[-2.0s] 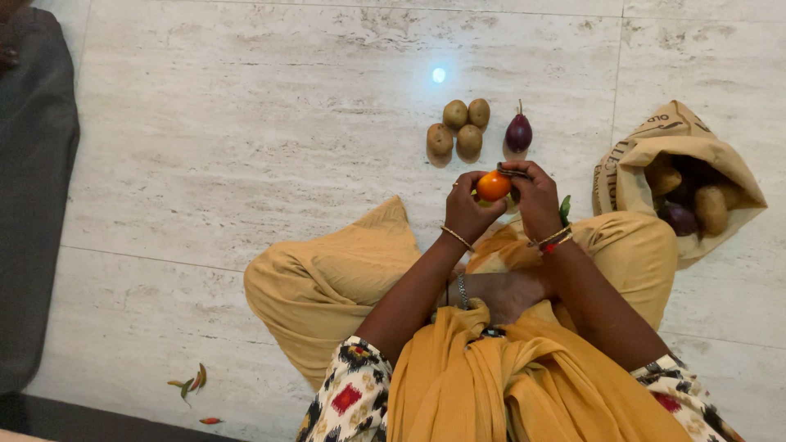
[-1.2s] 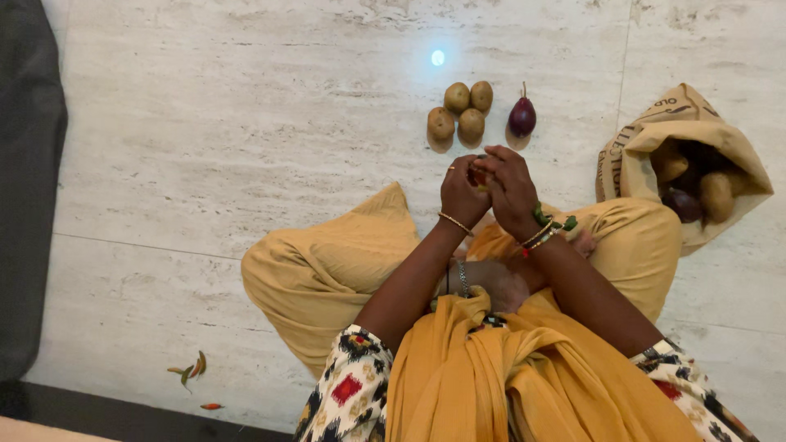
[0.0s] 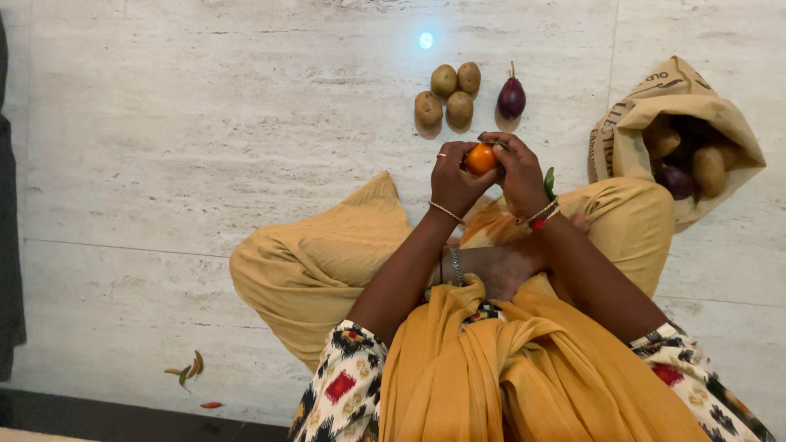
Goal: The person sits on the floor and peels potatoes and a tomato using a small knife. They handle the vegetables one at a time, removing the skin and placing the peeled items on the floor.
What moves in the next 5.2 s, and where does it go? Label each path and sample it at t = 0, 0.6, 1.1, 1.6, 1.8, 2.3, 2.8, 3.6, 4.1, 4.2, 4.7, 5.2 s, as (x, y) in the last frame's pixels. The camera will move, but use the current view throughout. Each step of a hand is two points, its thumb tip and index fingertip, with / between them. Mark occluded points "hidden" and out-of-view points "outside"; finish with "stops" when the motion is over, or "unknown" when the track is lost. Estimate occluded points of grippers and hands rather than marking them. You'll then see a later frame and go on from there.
orange-red tomato: (480, 158) (492, 154) (476, 141) (480, 142) (474, 143) (484, 150) (461, 161) (443, 186) stops
large oblong potato: (709, 171) (709, 171) (709, 171) (709, 171) (709, 171) (709, 171) (709, 171) (709, 171) (709, 171) (709, 171) (709, 171) (731, 157)
small dark knife: (495, 144) (506, 136) (483, 134) (492, 130) (478, 135) (494, 125) (497, 142) (522, 136) (526, 142) (544, 152) (748, 148) hidden
left hand: (496, 168)/(474, 147) (496, 161)/(487, 148) (480, 150)/(470, 148) (476, 148)/(472, 147) (475, 147)/(467, 147) (500, 168)/(476, 147) (476, 174)/(467, 144) (421, 293)/(414, 285) (533, 266)/(534, 254) (544, 258)/(545, 246) (546, 265)/(549, 252) (536, 271)/(540, 258)
right hand: (497, 149)/(486, 138) (506, 140)/(495, 128) (494, 150)/(485, 126) (502, 143)/(492, 116) (491, 151)/(480, 125) (507, 131)/(487, 121) (497, 147)/(487, 136) (521, 142)/(512, 129) (527, 150)/(521, 135) (543, 158)/(536, 142) (743, 155)/(748, 139) (756, 165)/(756, 150)

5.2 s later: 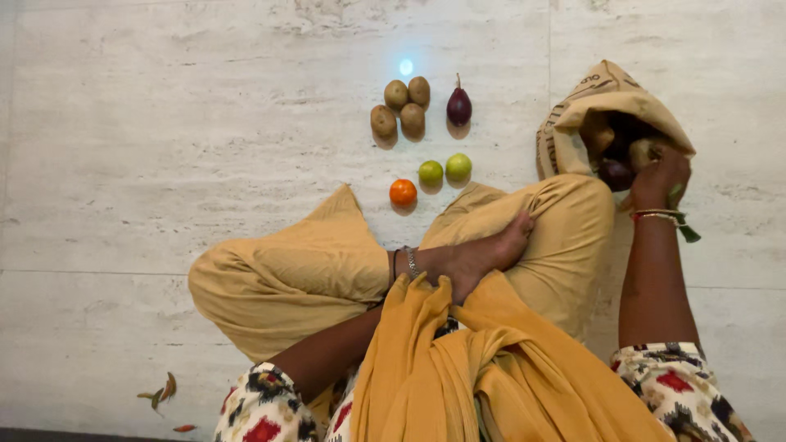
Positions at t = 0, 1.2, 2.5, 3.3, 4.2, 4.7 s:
large oblong potato: (643, 155) (459, 133) (376, 182) (330, 169) (343, 183) (356, 181)
small dark knife: hidden hidden (350, 146) (336, 164) (346, 155) (354, 151)
left hand: (472, 267)/(476, 254) (350, 199)/(353, 174) (340, 160)/(347, 142) (306, 144)/(334, 131) (300, 157)/(343, 141) (313, 156)/(351, 144)
right hand: (659, 159)/(658, 146) (469, 126)/(447, 122) (360, 152)/(351, 145) (345, 173)/(337, 164) (356, 166)/(347, 156) (362, 162)/(354, 151)

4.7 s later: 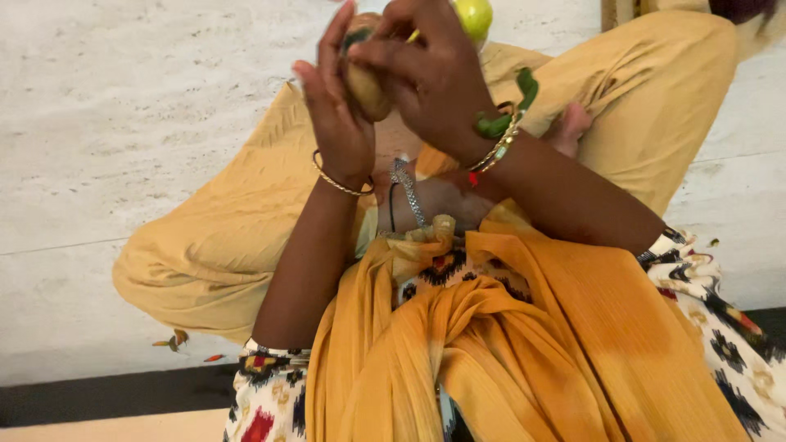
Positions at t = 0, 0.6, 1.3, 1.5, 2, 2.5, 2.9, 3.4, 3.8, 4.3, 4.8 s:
large oblong potato: (366, 68) (324, 61) (326, 63) (348, 78) (350, 75) (338, 67) (317, 56) (322, 58) (354, 62) (360, 59) (364, 62)
small dark knife: (359, 44) (340, 84) (338, 92) (343, 63) (352, 58) (348, 77) (342, 95) (344, 93) (362, 44) (369, 36) (376, 29)
left hand: (287, 71)/(345, 16) (235, 78)/(302, 9) (230, 66)/(304, 12) (255, 60)/(340, 19) (255, 55)/(332, 4) (237, 43)/outside (222, 48)/outside (232, 59)/(290, 17) (263, 51)/(342, 8) (267, 59)/(345, 4) (283, 62)/(351, 8)
right hand: (377, 62)/(359, 47) (362, 88)/(344, 91) (366, 99)/(341, 100) (369, 70)/(350, 62) (373, 71)/(360, 60) (368, 83)/(355, 80) (369, 101)/(351, 102) (363, 101)/(348, 100) (383, 52)/(361, 44) (392, 46)/(372, 38) (398, 37)/(378, 25)

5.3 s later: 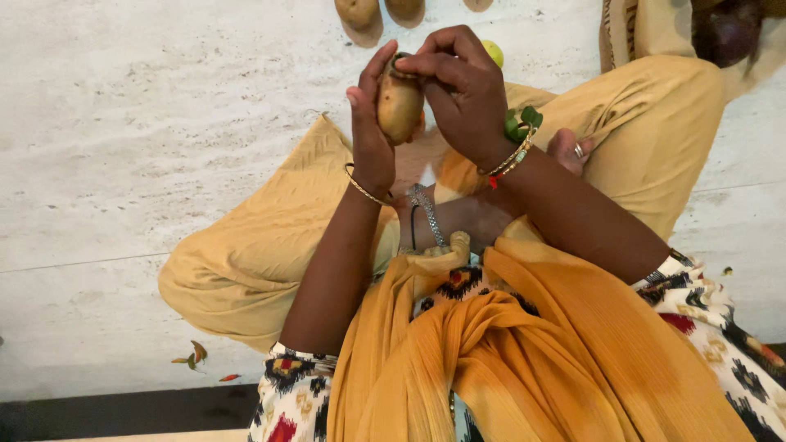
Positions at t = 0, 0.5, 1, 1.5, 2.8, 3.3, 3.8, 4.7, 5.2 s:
large oblong potato: (400, 101) (388, 91) (358, 83) (360, 90) (391, 94) (399, 120) (405, 142) (410, 142) (405, 128)
small dark knife: (404, 65) (392, 106) (382, 124) (400, 103) (400, 133) (407, 151) (412, 128) (420, 126) (413, 142)
left hand: (345, 92)/(389, 49) (339, 90)/(373, 50) (296, 88)/(329, 41) (285, 88)/(339, 42) (316, 90)/(376, 46) (333, 112)/(380, 78) (338, 141)/(386, 102) (362, 126)/(407, 103) (369, 114)/(397, 96)
right hand: (422, 74)/(404, 62) (406, 118)/(384, 111) (397, 142)/(373, 136) (414, 116)/(393, 119) (415, 136)/(393, 135) (423, 157)/(401, 153) (426, 141)/(410, 131) (433, 137)/(417, 130) (430, 151)/(412, 144)

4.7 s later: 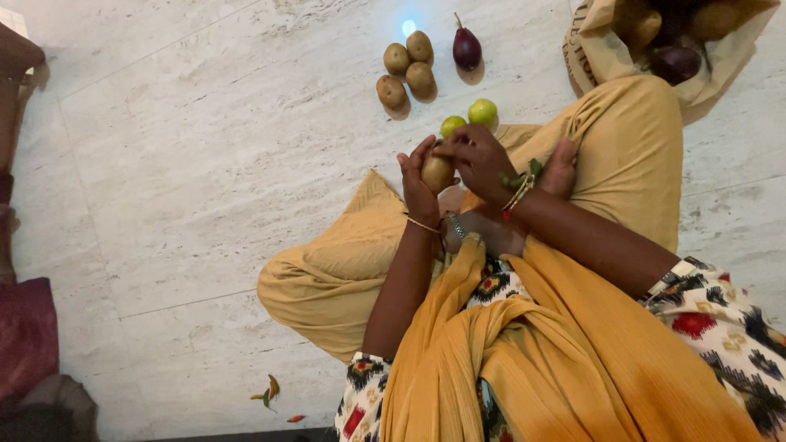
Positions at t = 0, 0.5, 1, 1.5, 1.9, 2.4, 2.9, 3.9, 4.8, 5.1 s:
small dark knife: (441, 149) (437, 160) (440, 160) (437, 171) (442, 153) (444, 141) (441, 149) (436, 165) (438, 169) (443, 145)
left hand: (399, 157)/(433, 139) (404, 149)/(425, 137) (414, 149)/(425, 135) (400, 148)/(416, 134) (407, 146)/(432, 138) (404, 149)/(441, 141) (418, 147)/(445, 140) (399, 150)/(436, 135) (389, 146)/(428, 129) (414, 146)/(443, 132)
right hand: (452, 156)/(439, 152) (451, 167)/(436, 161) (456, 165)/(437, 162) (450, 178)/(431, 177) (455, 159)/(439, 155) (456, 146)/(443, 138) (461, 141)/(448, 134) (451, 172)/(432, 171) (457, 175)/(435, 172) (456, 150)/(442, 144)

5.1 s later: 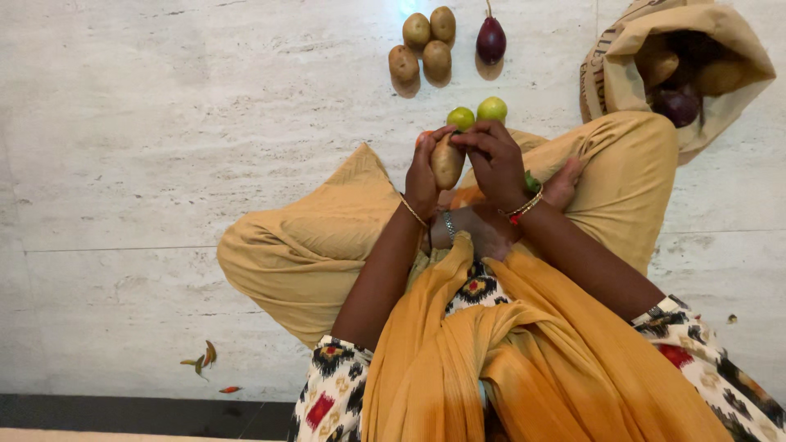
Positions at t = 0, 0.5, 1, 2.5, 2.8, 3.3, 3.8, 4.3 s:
large oblong potato: (447, 161) (436, 152) (445, 145) (427, 22) (416, 38) stops
small dark knife: (456, 140) (452, 171) (444, 165) (436, 164) (430, 165) (433, 163) (439, 164) (440, 163)
left hand: (424, 134)/(453, 127) (409, 127)/(437, 130) (418, 133)/(444, 126) (432, 49)/(431, 9) (494, 35)/outside (531, 239)/(579, 219) (544, 312)/(609, 302) (520, 275)/(591, 283)
right hand: (467, 147)/(456, 138) (463, 182)/(447, 181) (450, 180)/(439, 173) (444, 170)/(436, 156) (438, 172)/(426, 158) (441, 168)/(430, 156) (445, 168)/(435, 157) (448, 168)/(438, 155)

